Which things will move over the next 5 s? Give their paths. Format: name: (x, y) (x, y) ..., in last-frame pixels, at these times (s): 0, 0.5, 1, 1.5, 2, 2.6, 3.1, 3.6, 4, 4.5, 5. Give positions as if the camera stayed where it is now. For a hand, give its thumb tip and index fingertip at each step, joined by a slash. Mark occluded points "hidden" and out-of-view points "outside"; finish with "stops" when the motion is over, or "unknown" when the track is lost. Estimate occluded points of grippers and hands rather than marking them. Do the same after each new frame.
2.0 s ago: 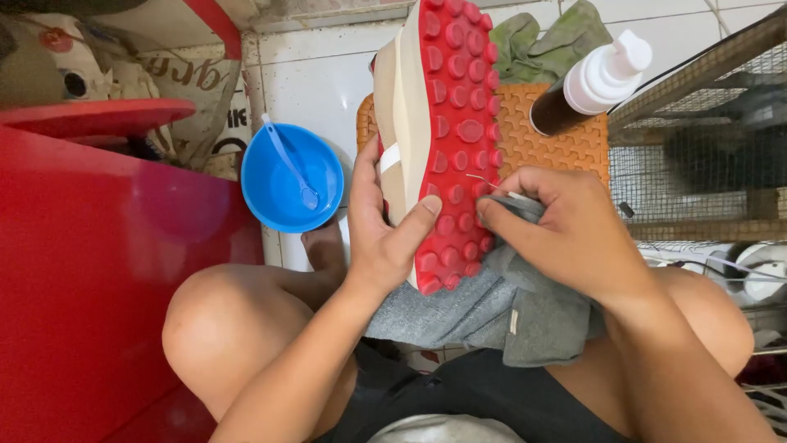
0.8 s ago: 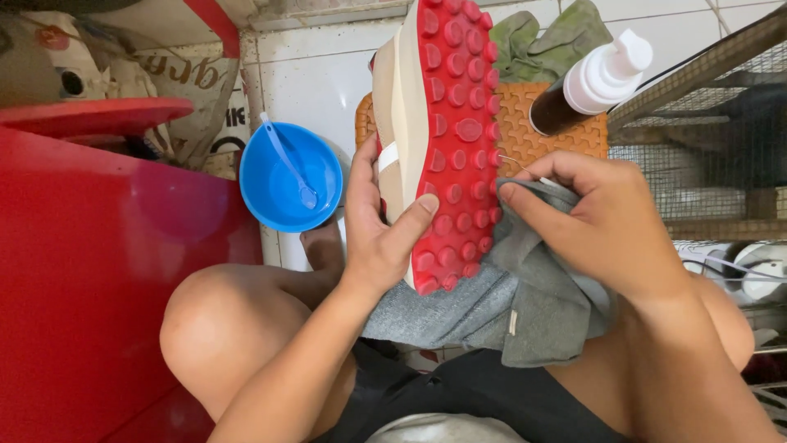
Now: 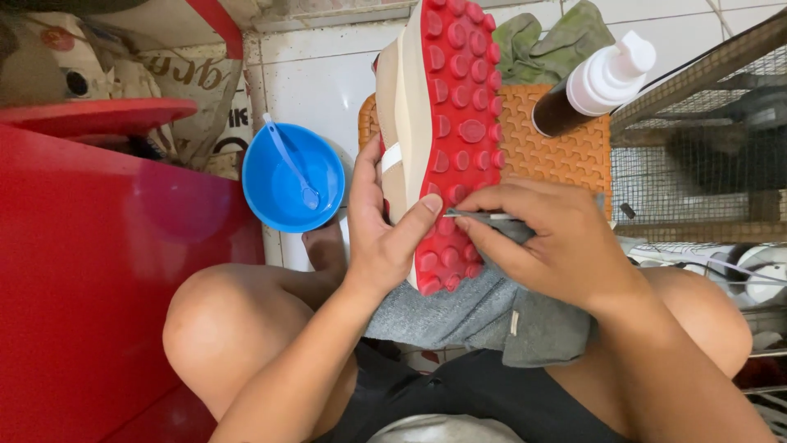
thin metal pick with white handle: (488, 217) (495, 213) (499, 201) (495, 201) (491, 212) (483, 214) (500, 223) (495, 221) (477, 216) (479, 215) (511, 197)
right hand: (462, 226)/(458, 210) (473, 224)/(465, 212) (472, 205)/(468, 189) (469, 207)/(467, 190) (465, 221)/(455, 206) (470, 228)/(459, 207) (476, 236)/(472, 229) (507, 216)/(506, 211) (490, 221)/(484, 206) (492, 220)/(486, 205) (499, 208)/(505, 195)

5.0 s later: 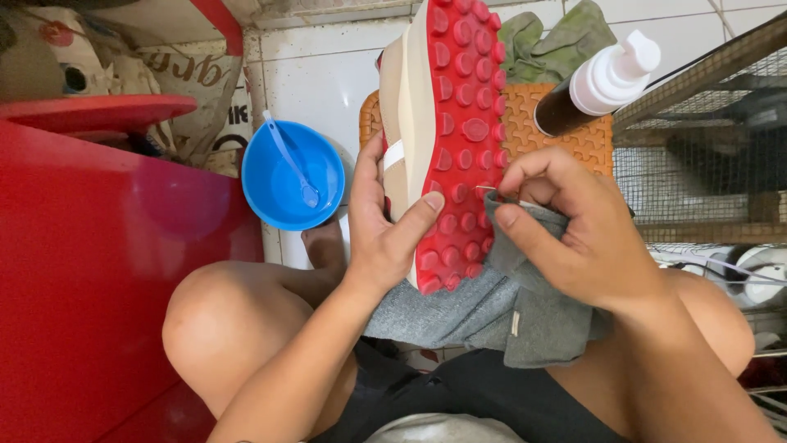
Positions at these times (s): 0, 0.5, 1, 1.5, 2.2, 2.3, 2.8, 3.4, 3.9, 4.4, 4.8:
gray cleaning cloth: (545, 300) (542, 315) (545, 314) (546, 314) (546, 310) (545, 314) (544, 326) (544, 336) (542, 338) (552, 328) (539, 343)
thin metal pick with white handle: (514, 197) (479, 208) (490, 213) (484, 208) (504, 207) (496, 212) (487, 234) (467, 264) (466, 269) (497, 243) (474, 263)
right hand: (502, 208)/(508, 195) (458, 223)/(456, 204) (473, 225)/(461, 211) (476, 225)/(458, 204) (483, 217)/(465, 207) (473, 222)/(454, 204) (473, 245)/(464, 223) (480, 259)/(468, 231) (484, 265)/(469, 234) (475, 257)/(459, 246) (461, 263)/(456, 246)

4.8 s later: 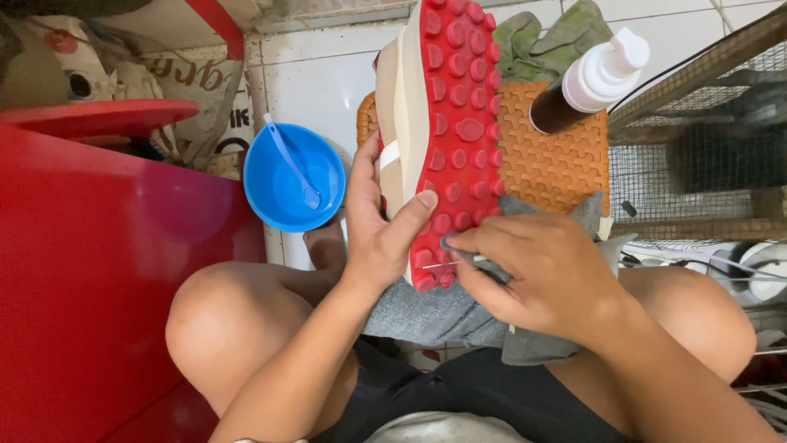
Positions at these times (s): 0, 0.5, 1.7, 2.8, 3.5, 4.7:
gray cleaning cloth: (534, 338) (541, 330) (541, 309) (536, 323) (535, 327) (525, 332)
thin metal pick with white handle: (469, 260) (468, 256) (511, 219) (467, 231) (462, 234) (470, 231)
right hand: (456, 261)/(451, 244) (470, 252)/(449, 241) (488, 237)/(490, 209) (486, 240)/(470, 222) (487, 246)/(475, 231) (446, 230)/(465, 230)

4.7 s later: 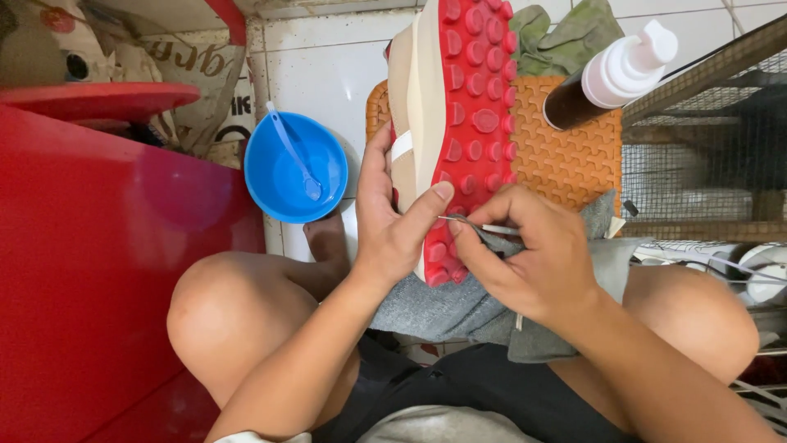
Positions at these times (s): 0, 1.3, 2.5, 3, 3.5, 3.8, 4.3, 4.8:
thin metal pick with white handle: (483, 226) (491, 227) (479, 245) (485, 242) (482, 246) (483, 237) (480, 235) (482, 230)
right hand: (459, 225)/(478, 226) (461, 237)/(472, 218) (456, 232)/(457, 223) (460, 233)/(460, 226) (451, 237)/(454, 232) (462, 245)/(463, 236) (460, 237)/(466, 238) (456, 232)/(466, 237)

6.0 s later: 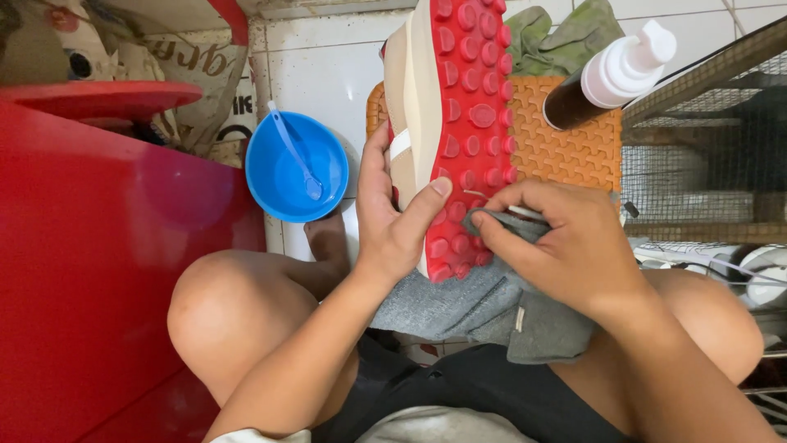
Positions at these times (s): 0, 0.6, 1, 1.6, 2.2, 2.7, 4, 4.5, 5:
gray cleaning cloth: (545, 314) (545, 308) (542, 304) (544, 310) (544, 307) (544, 311) (532, 338) (536, 336) (539, 316)
thin metal pick with white handle: (507, 207) (504, 187) (514, 188) (515, 206) (509, 197) (482, 202) (488, 248) (502, 246) (501, 193)
right hand: (481, 220)/(486, 221) (481, 197)/(475, 182) (475, 196)/(480, 186) (491, 203)/(479, 188) (484, 201)/(480, 185) (474, 201)/(457, 186) (473, 241)/(468, 234) (481, 240)/(478, 231) (472, 200)/(466, 186)

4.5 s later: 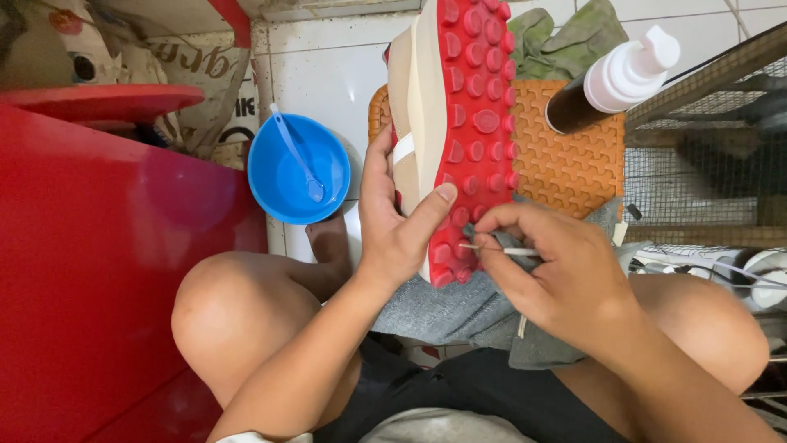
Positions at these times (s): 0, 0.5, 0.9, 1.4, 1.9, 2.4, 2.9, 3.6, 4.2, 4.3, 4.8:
gray cleaning cloth: (539, 342) (542, 322) (542, 326) (545, 321) (541, 326) (543, 318) (543, 318) (545, 317) (548, 309) (546, 312) (545, 324)
thin metal pick with white handle: (505, 251) (504, 197) (500, 198) (493, 214) (501, 230) (511, 232) (511, 234) (515, 230) (542, 216) (523, 223) (510, 246)
right hand: (484, 244)/(481, 235) (475, 205)/(469, 190) (467, 204)/(467, 193) (471, 218)/(458, 205) (460, 224)/(493, 224) (489, 225)/(509, 246) (472, 223)/(508, 248) (485, 224)/(512, 231) (488, 208)/(537, 213) (483, 213)/(522, 227) (468, 231)/(512, 246)

